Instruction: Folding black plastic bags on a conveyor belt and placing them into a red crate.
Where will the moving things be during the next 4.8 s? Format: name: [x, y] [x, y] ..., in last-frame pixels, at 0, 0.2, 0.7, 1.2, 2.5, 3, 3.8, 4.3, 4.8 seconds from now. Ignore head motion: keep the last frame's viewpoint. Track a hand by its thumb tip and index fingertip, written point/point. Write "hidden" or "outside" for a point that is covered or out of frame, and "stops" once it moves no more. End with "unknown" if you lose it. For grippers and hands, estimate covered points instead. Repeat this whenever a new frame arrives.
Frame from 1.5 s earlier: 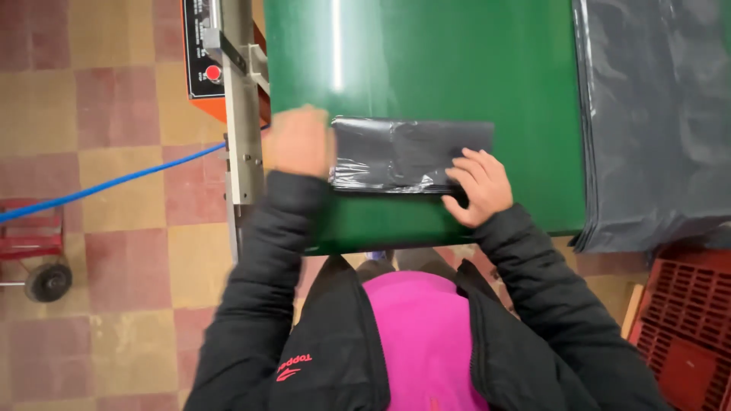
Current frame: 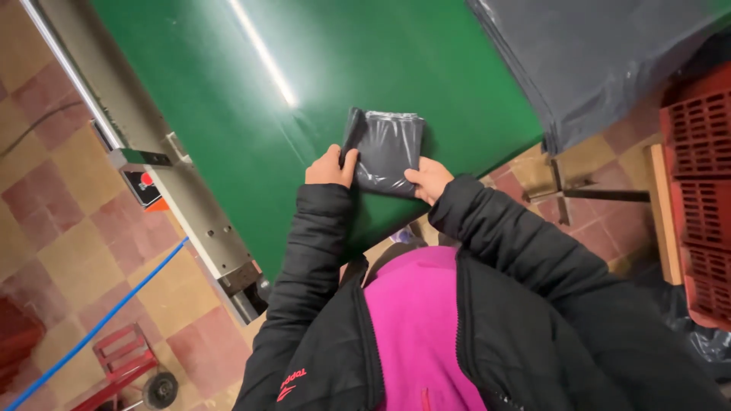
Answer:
black plastic bag: [385, 152] [384, 154] [362, 163] stops
black plastic bag: [594, 51] [594, 51] outside outside outside outside outside outside [474, 90]
left hand: [353, 150]/[337, 161] [353, 146]/[338, 156] [552, 130]/[578, 104] [588, 60]/[586, 48] outside [437, 37]/[430, 21] [573, 42]/[556, 56] outside [430, 98]/[406, 94]
right hand: [405, 170]/[393, 160] [438, 184]/[423, 180] [582, 145]/[584, 121] [701, 32]/[701, 16] outside outside [560, 79]/[548, 61] [601, 27]/[587, 29] [487, 100]/[487, 67]

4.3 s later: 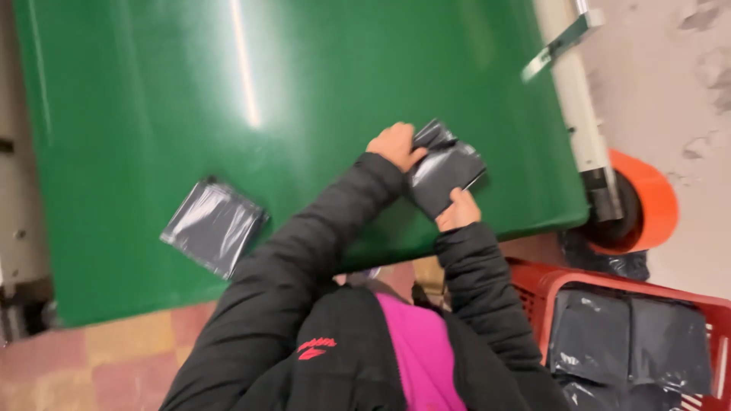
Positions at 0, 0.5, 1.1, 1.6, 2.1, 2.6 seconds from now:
black plastic bag: [214, 226] [214, 226] [226, 188] [391, 310] hidden hidden
black plastic bag: [444, 170] [280, 208] [230, 224] [383, 338] outside outside
left hand: [427, 149]/[411, 139] [248, 202]/[231, 189] [225, 198]/[210, 187] [386, 326]/[408, 318] outside outside
right hand: [457, 187]/[448, 183] [312, 218]/[322, 191] [245, 231]/[259, 202] [406, 333]/[431, 321] outside outside

